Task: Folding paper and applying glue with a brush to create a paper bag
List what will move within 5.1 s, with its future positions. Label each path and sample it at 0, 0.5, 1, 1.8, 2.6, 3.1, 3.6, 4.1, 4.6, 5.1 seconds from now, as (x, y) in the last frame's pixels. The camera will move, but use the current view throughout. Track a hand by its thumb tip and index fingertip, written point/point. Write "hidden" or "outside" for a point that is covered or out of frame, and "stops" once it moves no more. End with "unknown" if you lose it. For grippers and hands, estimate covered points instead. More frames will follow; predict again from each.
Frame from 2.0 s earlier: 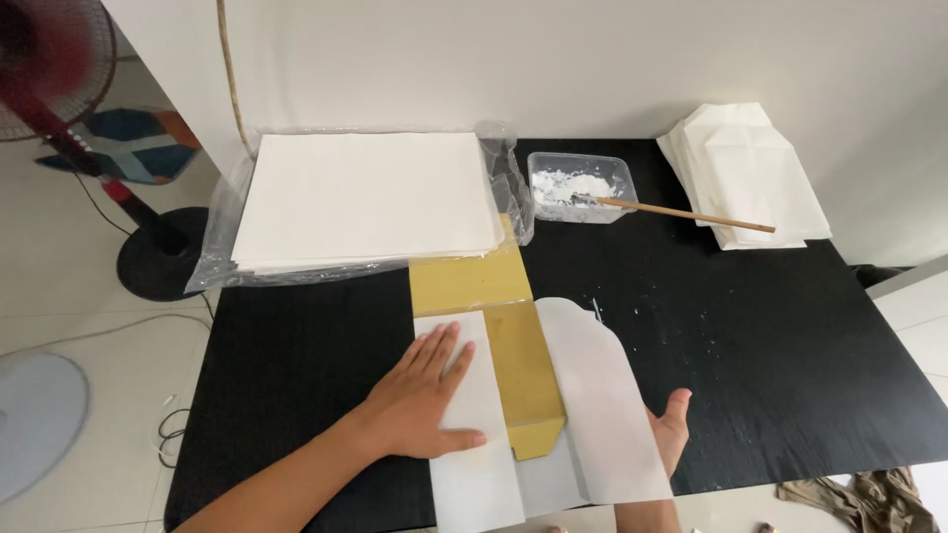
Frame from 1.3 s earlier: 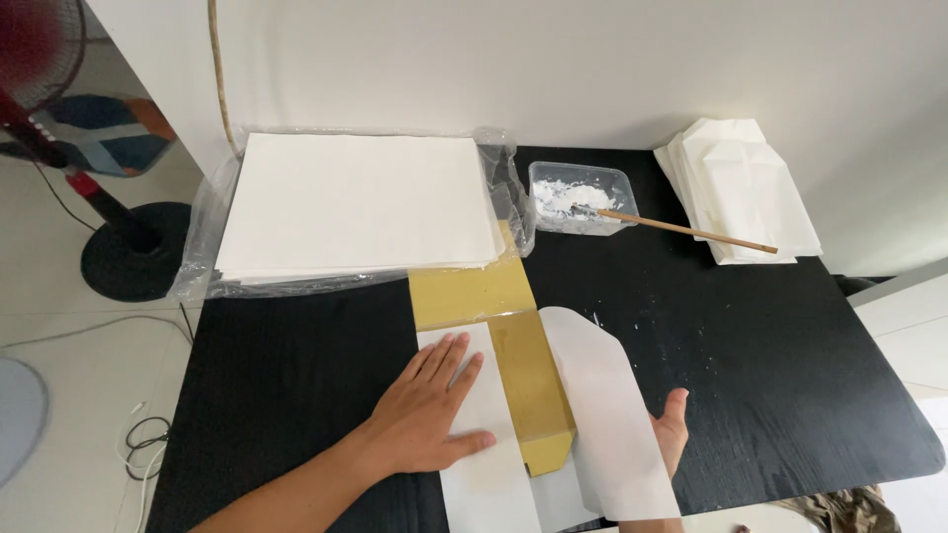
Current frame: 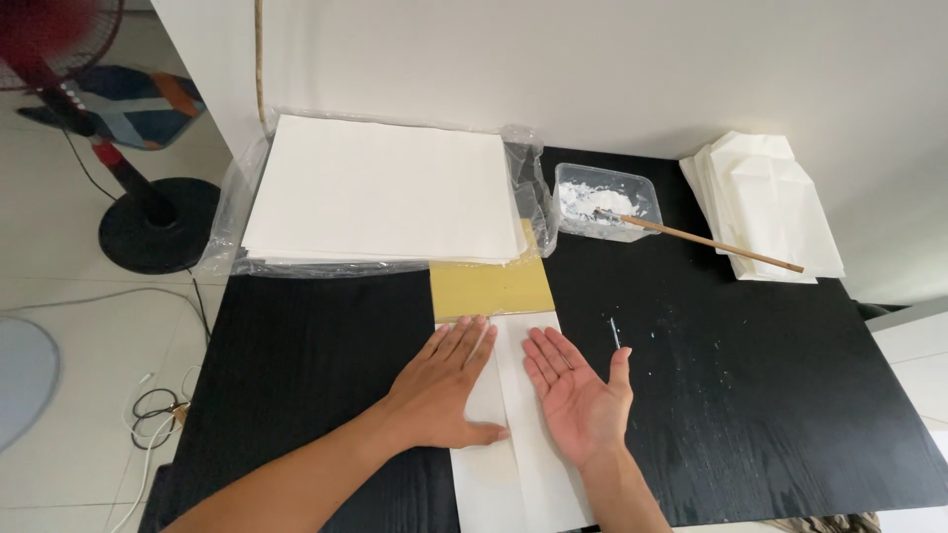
left hand: (507, 433)/(493, 329) (503, 435)/(504, 350) (514, 434)/(502, 353) (515, 414)/(503, 352) (528, 427)/(502, 350) (532, 459)/(505, 349) (511, 382)/(506, 327) (510, 393)/(501, 334) (514, 377)/(505, 315) (522, 392)/(513, 342)
right hand: (628, 345)/(548, 330) (549, 352)/(539, 331) (523, 446)/(509, 419) outside/(515, 508) (527, 499)/(521, 450) outside/(535, 510) (533, 532)/(533, 495) outside/(523, 516) (545, 509)/(554, 459) (549, 483)/(548, 438)

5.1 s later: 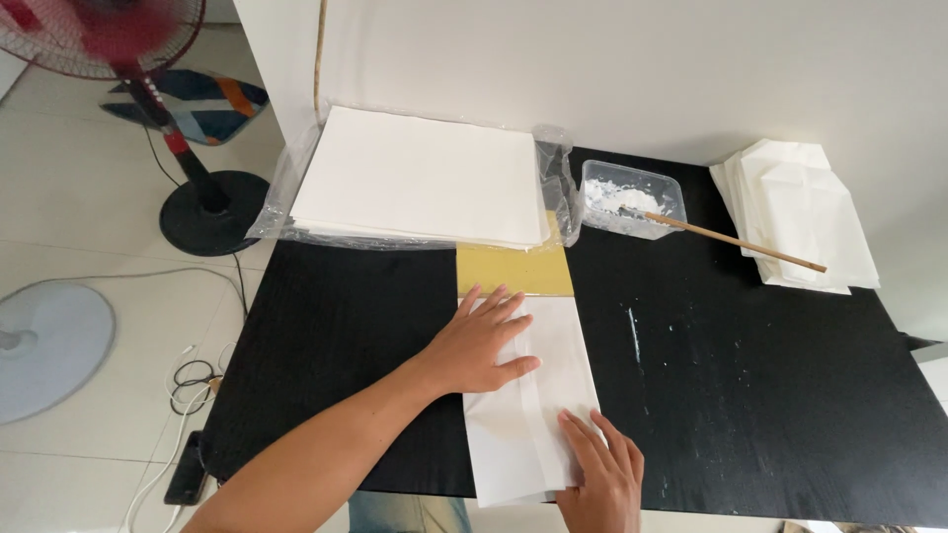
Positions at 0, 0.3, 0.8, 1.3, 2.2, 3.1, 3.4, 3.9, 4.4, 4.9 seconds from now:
left hand: (537, 363)/(532, 320) (542, 397)/(537, 367) (514, 423)/(536, 381) (531, 399)/(526, 366) (523, 422)/(525, 380) (527, 446)/(530, 437) (523, 455)/(531, 426) (524, 439)/(537, 401) (540, 425)/(530, 431) (547, 418)/(553, 380)
right hand: (559, 461)/(561, 415) (558, 435)/(571, 393) (556, 401)/(570, 378) (554, 426)/(591, 383) (563, 395)/(567, 378) (598, 406)/(586, 381) (579, 409)/(577, 383) (572, 405)/(570, 378) (602, 390)/(578, 374) (601, 391)/(580, 371)

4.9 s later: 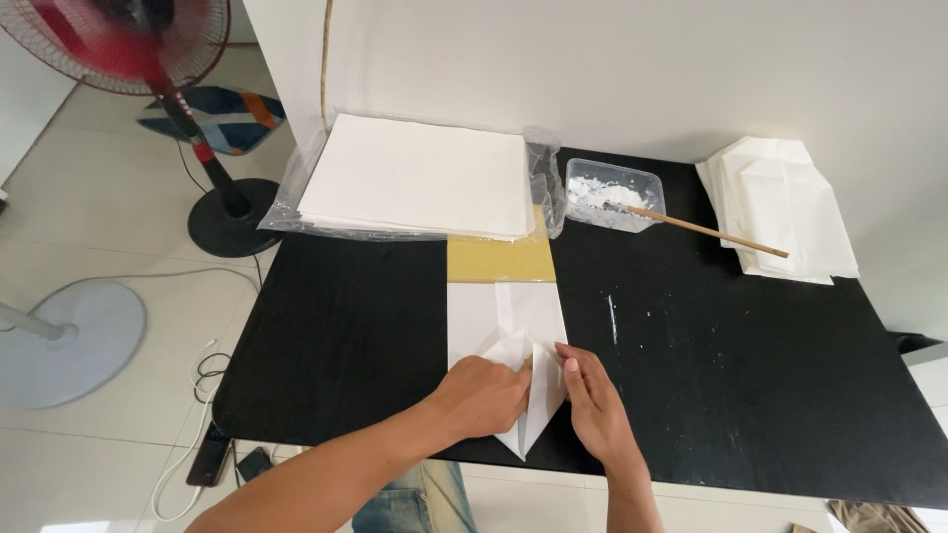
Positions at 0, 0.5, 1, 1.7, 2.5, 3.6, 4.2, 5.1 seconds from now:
left hand: (525, 390)/(533, 357) (534, 394)/(536, 346) (534, 380)/(528, 341) (528, 381)/(525, 336) (518, 413)/(523, 370) (514, 423)/(514, 356) (519, 440)/(513, 354) (524, 444)/(513, 354)
right hand: (571, 362)/(556, 347) (564, 366)/(553, 349) (562, 365)/(549, 352) (554, 375)/(552, 347) (544, 389)/(543, 347) (526, 391)/(529, 336) (525, 427)/(523, 339) (511, 408)/(527, 363)

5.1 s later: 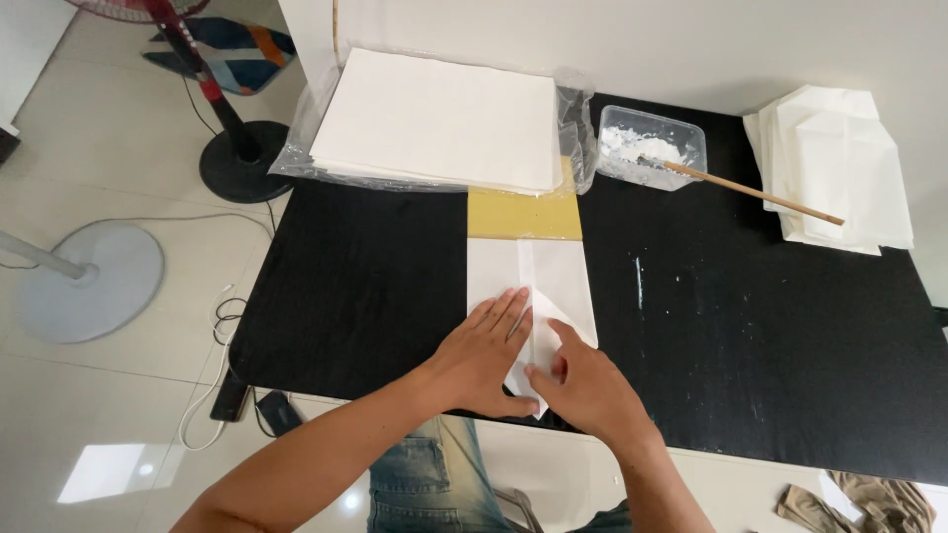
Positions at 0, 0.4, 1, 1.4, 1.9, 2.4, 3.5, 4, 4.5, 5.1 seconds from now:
left hand: (540, 403)/(533, 313) (537, 410)/(530, 308) (535, 415)/(521, 296) (531, 418)/(524, 286) (535, 410)/(516, 282) (529, 413)/(523, 284) (528, 401)/(525, 283) (516, 382)/(508, 297) (513, 385)/(501, 303) (528, 408)/(502, 293)
right hand: (530, 368)/(548, 323) (546, 392)/(555, 316) (530, 407)/(537, 298) (531, 410)/(535, 290) (533, 407)/(527, 287) (528, 417)/(525, 286) (523, 420)/(557, 308) (554, 384)/(571, 321) (539, 398)/(556, 309) (515, 416)/(544, 301)

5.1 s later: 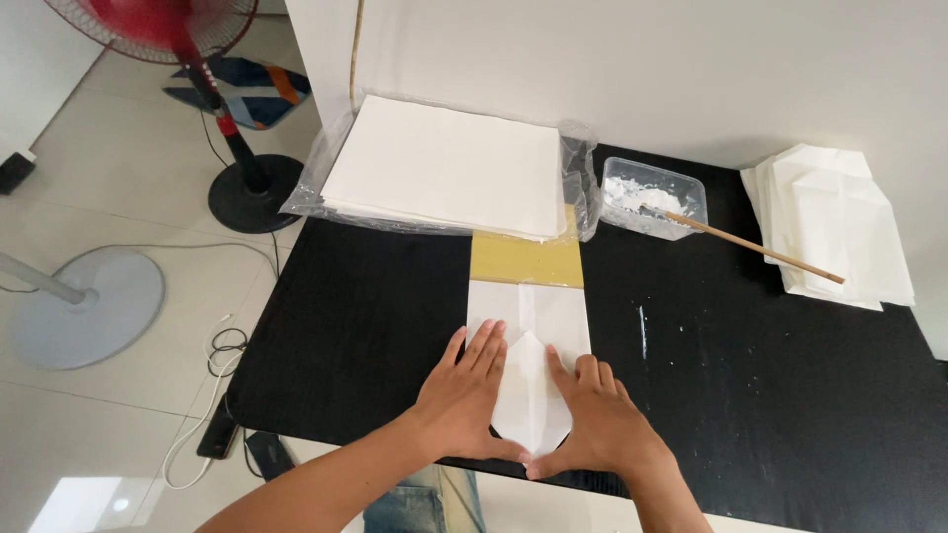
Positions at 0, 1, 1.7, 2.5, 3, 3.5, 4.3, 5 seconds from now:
white paper sheet (bag): (529, 367) (525, 364) (527, 365) (523, 388) (519, 395) (518, 394) (519, 398) (518, 405)
yellow cardboard template: (526, 259) (526, 259) (527, 258) (527, 271) (525, 275) stops
left hand: (531, 461)/(506, 340) (507, 359)/(499, 365) (495, 410)/(521, 384) (510, 482)/(525, 432) (498, 431)/(497, 379) (491, 396)/(501, 389) (490, 438)/(504, 426) (481, 515)/(522, 460)
right hand: (518, 472)/(548, 350) (549, 370)/(548, 377) (541, 416)/(531, 396) (508, 520)/(521, 434) (523, 494)/(541, 426) (551, 405)/(547, 402) (554, 431)/(547, 423) (545, 514)/(518, 450)

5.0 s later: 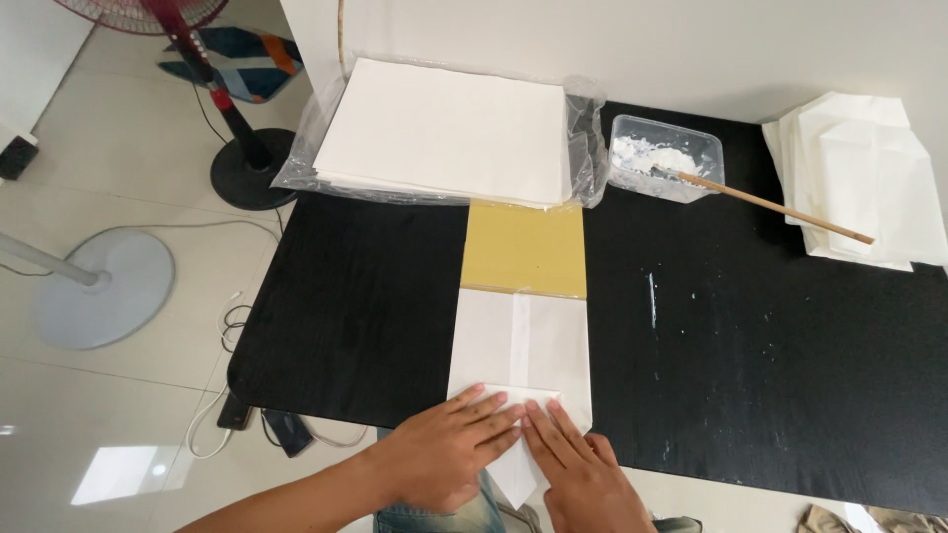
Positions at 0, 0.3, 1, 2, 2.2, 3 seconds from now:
white paper sheet (bag): (518, 378) (518, 387) (518, 385) (518, 375) (518, 373) (520, 356)
left hand: (482, 486)/(522, 432) (482, 482)/(520, 458) (488, 480)/(482, 478) (518, 424)/(516, 360) (513, 404)/(509, 343) (486, 437)/(522, 369)
right hand: (547, 483)/(519, 422) (536, 490)/(524, 449) (544, 493)/(535, 475) (531, 426)/(555, 399) (524, 408)/(552, 389) (528, 392)/(554, 370)

